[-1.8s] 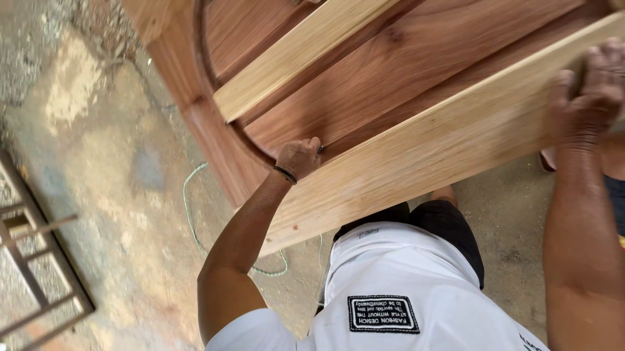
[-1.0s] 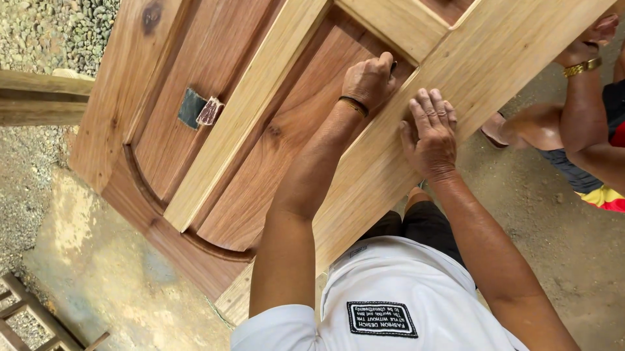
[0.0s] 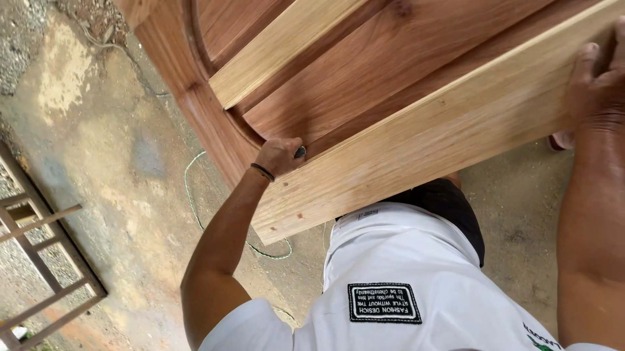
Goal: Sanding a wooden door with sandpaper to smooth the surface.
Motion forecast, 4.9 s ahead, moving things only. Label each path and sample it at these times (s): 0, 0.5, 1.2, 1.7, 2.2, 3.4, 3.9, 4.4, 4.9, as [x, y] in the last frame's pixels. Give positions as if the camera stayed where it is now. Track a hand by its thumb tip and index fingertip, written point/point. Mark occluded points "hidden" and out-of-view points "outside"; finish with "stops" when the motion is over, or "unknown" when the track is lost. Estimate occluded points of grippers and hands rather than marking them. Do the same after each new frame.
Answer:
folded dark gray sandpaper: [300, 152] [383, 104] [549, 8] [311, 142] [268, 138] [335, 64] [272, 112] [269, 134] [269, 136]
left hand: [298, 155]/[293, 153] [386, 104]/[377, 104] [539, 10]/[539, 6] [321, 145]/[308, 141] [300, 125]/[291, 114] [378, 39]/[358, 26] [276, 118]/[270, 115] [279, 147]/[280, 142] [282, 150]/[283, 144]

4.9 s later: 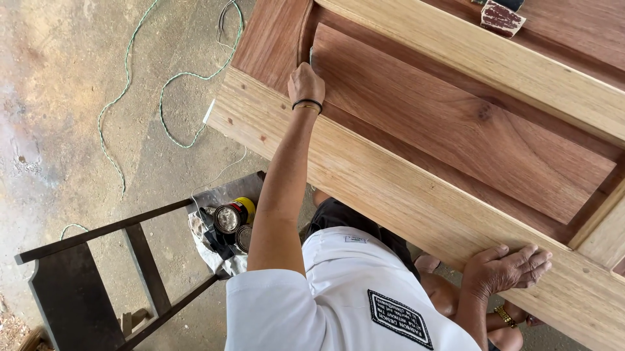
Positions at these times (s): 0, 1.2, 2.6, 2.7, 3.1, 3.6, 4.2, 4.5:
folded dark gray sandpaper: [311, 57] [312, 64] [374, 158] [389, 172] [485, 234] [456, 213] [610, 293] [474, 217]
left hand: [307, 78]/[312, 76] [306, 78]/[309, 76] [377, 153]/[379, 151] [393, 167]/[396, 165] [470, 232]/[475, 228] [411, 197]/[423, 171] [370, 159]/[353, 125] [370, 155]/[355, 125]
right hand: [507, 249]/[537, 245] [506, 244]/[535, 241] [477, 221]/[521, 229] [508, 232]/[545, 244] [464, 244]/[468, 236] [436, 219]/[455, 203] [581, 293]/[565, 298] [467, 220]/[484, 201]

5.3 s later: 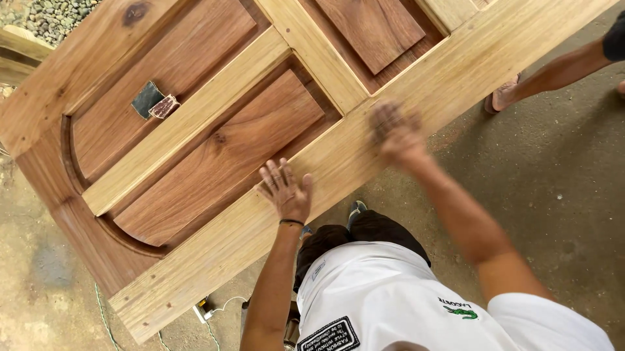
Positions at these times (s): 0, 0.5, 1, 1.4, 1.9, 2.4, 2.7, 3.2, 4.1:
folded dark gray sandpaper: [379, 125] [361, 164] [339, 162] [440, 76] [330, 150] [207, 251] [126, 314] [186, 263] [102, 307]
left hand: [307, 176]/[282, 158] [326, 178]/[307, 158] [272, 200]/[243, 191] [240, 224]/[211, 218] [167, 271]/[143, 276] [120, 312]/[137, 312] [116, 319]/[142, 307] [111, 318]/[135, 303] [99, 330]/[137, 321]
right hand: [395, 131]/[382, 112] [358, 175]/[352, 153] [338, 168]/[332, 142] [426, 81]/[430, 75] [331, 163]/[321, 140] [213, 259]/[188, 243] [135, 322]/[117, 308] [198, 270]/[168, 257] [108, 314]/[92, 299]

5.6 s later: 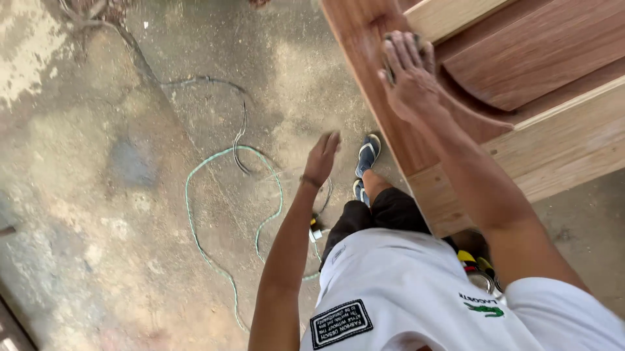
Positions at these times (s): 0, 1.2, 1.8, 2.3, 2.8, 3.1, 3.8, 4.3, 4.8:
folded dark gray sandpaper: [398, 59] [392, 58] [488, 140] [506, 115] [469, 89] [426, 52] [425, 49] [429, 41] [435, 37]
left hand: [334, 138]/[339, 136] [334, 1]/outside [436, 53]/[436, 55] [447, 38]/[446, 37] outside outside outside stops
right hand: [385, 78]/[388, 50] [373, 62]/[389, 33] [465, 143]/[495, 131] [487, 116]/[516, 102] [454, 90]/[473, 80] [407, 60]/[426, 40] [417, 59]/[433, 46] [415, 59]/[439, 39] [417, 59]/[444, 38]

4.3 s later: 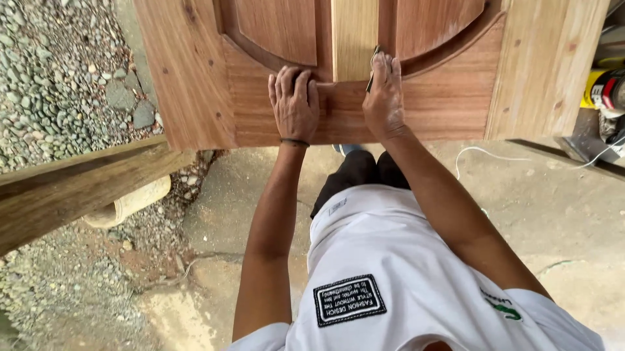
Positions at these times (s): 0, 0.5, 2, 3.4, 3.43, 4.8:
folded dark gray sandpaper: [374, 64] [374, 58] [383, 16] outside outside outside
left hand: [311, 80]/[309, 72] [311, 80]/[309, 72] [310, 79]/[308, 73] [317, 66]/[299, 64] [322, 64]/[301, 58] outside
right hand: [381, 82]/[379, 56] [383, 81]/[381, 50] [389, 52]/[382, 12] outside outside outside

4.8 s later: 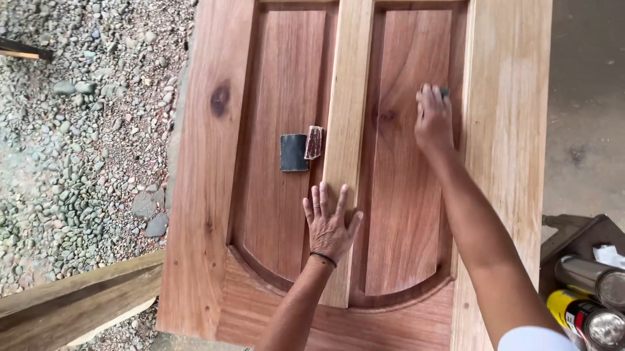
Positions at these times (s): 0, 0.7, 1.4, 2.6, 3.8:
folded dark gray sandpaper: [440, 95] [457, 77] [437, 255] [473, 141] hidden
right hand: [420, 110]/[419, 95] [438, 90]/[439, 72] [425, 273]/[423, 243] [456, 155]/[452, 133] unknown

